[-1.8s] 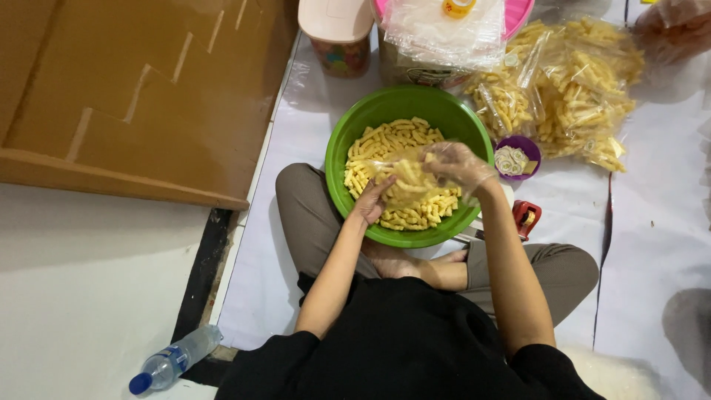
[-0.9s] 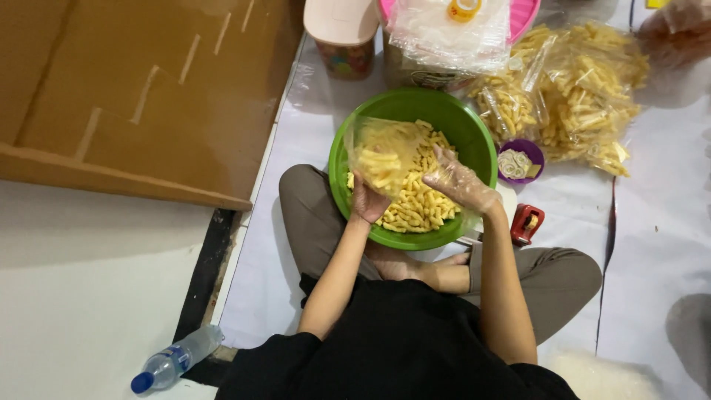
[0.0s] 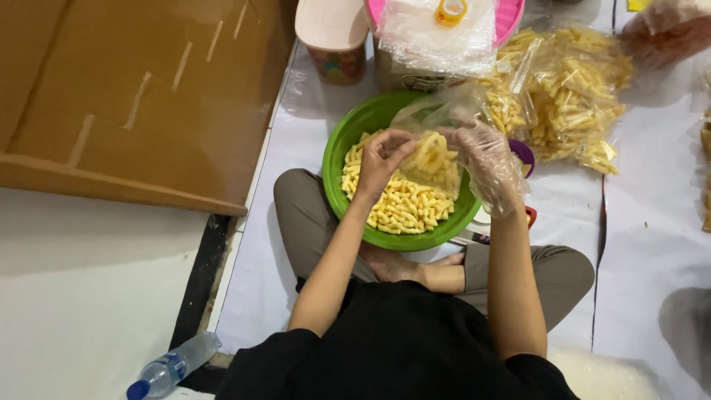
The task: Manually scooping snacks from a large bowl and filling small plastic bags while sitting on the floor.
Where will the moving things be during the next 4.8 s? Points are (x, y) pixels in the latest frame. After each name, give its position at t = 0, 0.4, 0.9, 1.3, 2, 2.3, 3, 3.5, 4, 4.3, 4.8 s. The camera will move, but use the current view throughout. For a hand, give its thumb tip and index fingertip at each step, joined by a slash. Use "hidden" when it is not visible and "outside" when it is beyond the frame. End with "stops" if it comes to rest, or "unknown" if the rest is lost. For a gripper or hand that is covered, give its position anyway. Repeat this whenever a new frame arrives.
small clear plastic bag of yellow snacks: (430, 150) (423, 158) (421, 162) (421, 149) (438, 159) (438, 165) (447, 160) (464, 134) (451, 133) (456, 135) (463, 146)
left hand: (420, 147)/(416, 136) (401, 126)/(395, 129) (411, 137)/(386, 151) (415, 131)/(383, 148) (477, 117)/(456, 64) (477, 102)/(468, 98) (463, 92)/(457, 86) (446, 120)/(451, 115) (410, 96)/(434, 99) (425, 105)/(442, 102) (427, 108)/(440, 103)
right hand: (454, 130)/(448, 121) (458, 129)/(451, 129) (464, 121)/(467, 122) (490, 137)/(486, 111) (464, 145)/(472, 135) (467, 153)/(469, 147) (482, 130)/(486, 124) (509, 116)/(500, 108) (516, 107)/(512, 106) (469, 120)/(471, 102) (530, 122)/(521, 122)

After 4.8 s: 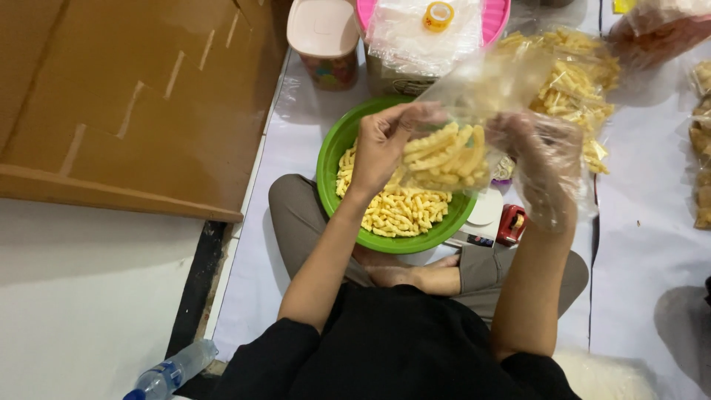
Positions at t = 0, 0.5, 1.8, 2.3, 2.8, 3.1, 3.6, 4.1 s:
small clear plastic bag of yellow snacks: (453, 141) (451, 148) (475, 201) stops
left hand: (417, 106)/(430, 101) (419, 108)/(439, 108) (384, 152)/(391, 156) (362, 177)/(365, 176) (386, 191)/(385, 187) (478, 265)/(472, 246) (482, 260)/(466, 240) (478, 261)/(463, 242)
right hand: (517, 116)/(509, 117) (477, 126)/(481, 116) (527, 183)/(511, 186) (519, 191)/(514, 195) (513, 195)/(540, 188) (524, 192)/(545, 185) (531, 199)/(545, 191) (536, 204)/(552, 195)

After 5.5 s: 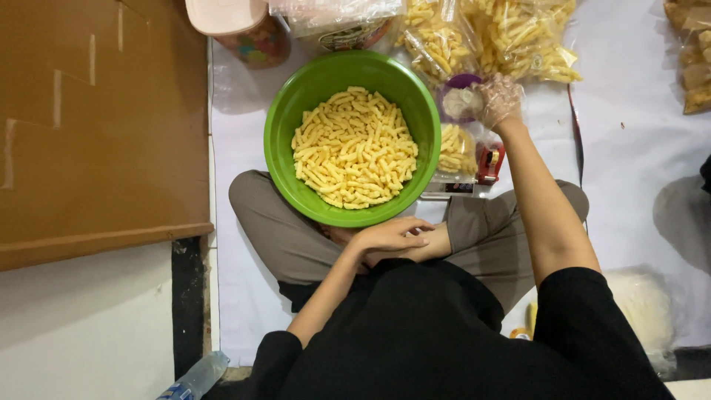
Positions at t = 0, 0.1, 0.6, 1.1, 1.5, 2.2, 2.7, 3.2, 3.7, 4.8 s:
small clear plastic bag of yellow snacks: (457, 144) (458, 144) (456, 130) (381, 144) (380, 162) (369, 156) (364, 157) (371, 151) (373, 161) (377, 142)
small round paper label: hidden hidden hidden hidden hidden hidden (465, 93) hidden hidden (378, 164)
left hand: (423, 240)/(431, 228) (421, 237)/(431, 224) (379, 175)/(393, 157) (343, 131)/(384, 130) (342, 145)/(363, 146) (325, 132)/(357, 135) (321, 140)/(357, 135) (341, 153)/(359, 146) (360, 154)/(362, 141) (339, 158)/(349, 142)
right hand: (464, 115)/(475, 87) (469, 110)/(478, 95) (472, 109)/(473, 99) (407, 138)/(409, 124) (502, 85)/(466, 85) (471, 101)/(471, 108) (465, 90)/(466, 88) (376, 152)/(379, 148) (351, 159)/(356, 166) (410, 96)/(414, 99)

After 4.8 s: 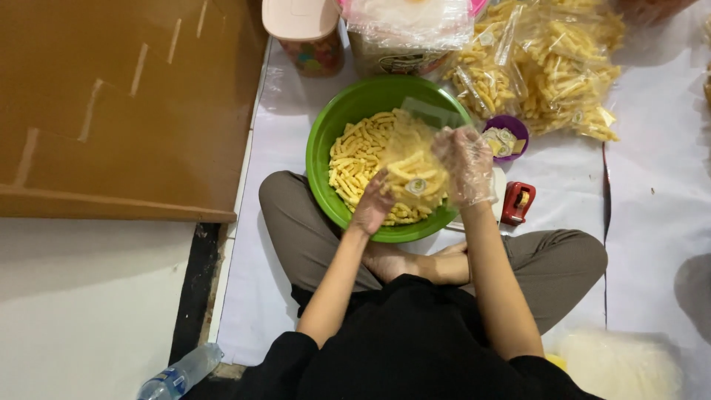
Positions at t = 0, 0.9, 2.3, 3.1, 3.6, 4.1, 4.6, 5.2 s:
small clear plastic bag of yellow snacks: (418, 167) (407, 180) (425, 208) (424, 211) stops
small round paper label: (417, 187) (404, 204) (428, 239) (422, 238) stops
left hand: (381, 174)/(391, 162) (386, 143)/(391, 135) (404, 179)/(406, 178) (400, 181)/(404, 177) (396, 178)/(404, 180) (400, 182)/(398, 169) (411, 182)/(417, 178) (407, 181)/(409, 181)
right hand: (460, 130)/(462, 133) (439, 141)/(438, 134) (457, 164)/(451, 173) (456, 185)/(453, 179) (462, 181)/(454, 177) (461, 181)/(452, 179) (415, 188)/(425, 186) (441, 191)/(445, 189)

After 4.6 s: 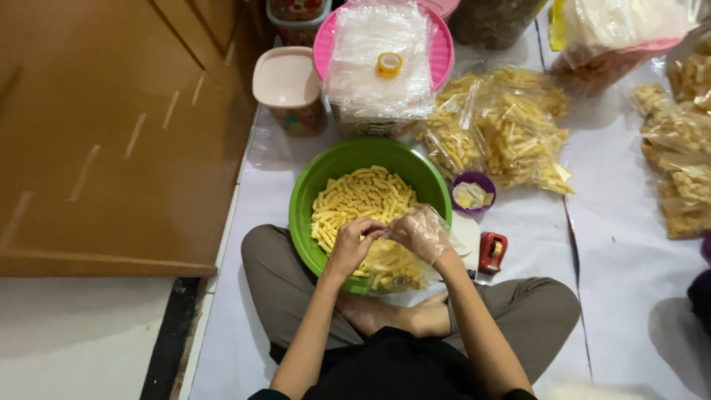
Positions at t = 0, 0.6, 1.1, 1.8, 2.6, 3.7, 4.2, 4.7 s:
left hand: (383, 232)/(388, 228) (379, 231)/(381, 231) (368, 231)/(372, 230) (362, 232)/(368, 227) (364, 233)/(372, 229) (373, 231)/(367, 227) (378, 234)/(377, 228) (382, 241)/(380, 237)
right hand: (387, 238)/(396, 236) (411, 240)/(415, 238) (419, 240)/(420, 236) (419, 236)/(416, 230) (421, 232)/(417, 230) (424, 228)/(419, 228) (390, 240)/(398, 210) (423, 246)/(421, 242)

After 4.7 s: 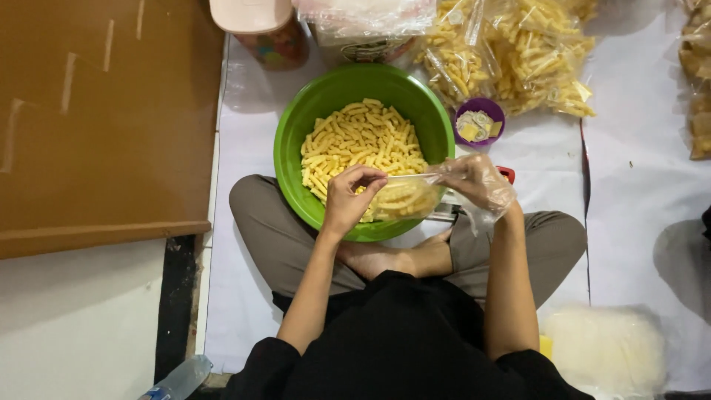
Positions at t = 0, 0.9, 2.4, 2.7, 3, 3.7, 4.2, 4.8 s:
small clear plastic bag of yellow snacks: (402, 197) (408, 186) (562, 176) (565, 175) (564, 176) (563, 177) (559, 179) (552, 179)
left hand: (386, 180)/(384, 176) (383, 166)/(379, 170) (503, 198)/(499, 200) (504, 201)/(500, 203) (501, 205)/(496, 206) (494, 207)/(491, 209) stops
right hand: (432, 184)/(430, 179) (439, 150)/(440, 151) (600, 161)/(593, 169) (601, 161)/(598, 170) (602, 162)/(600, 171) (601, 165)/(598, 169) (599, 166)/(596, 171) (594, 159)/(590, 167)

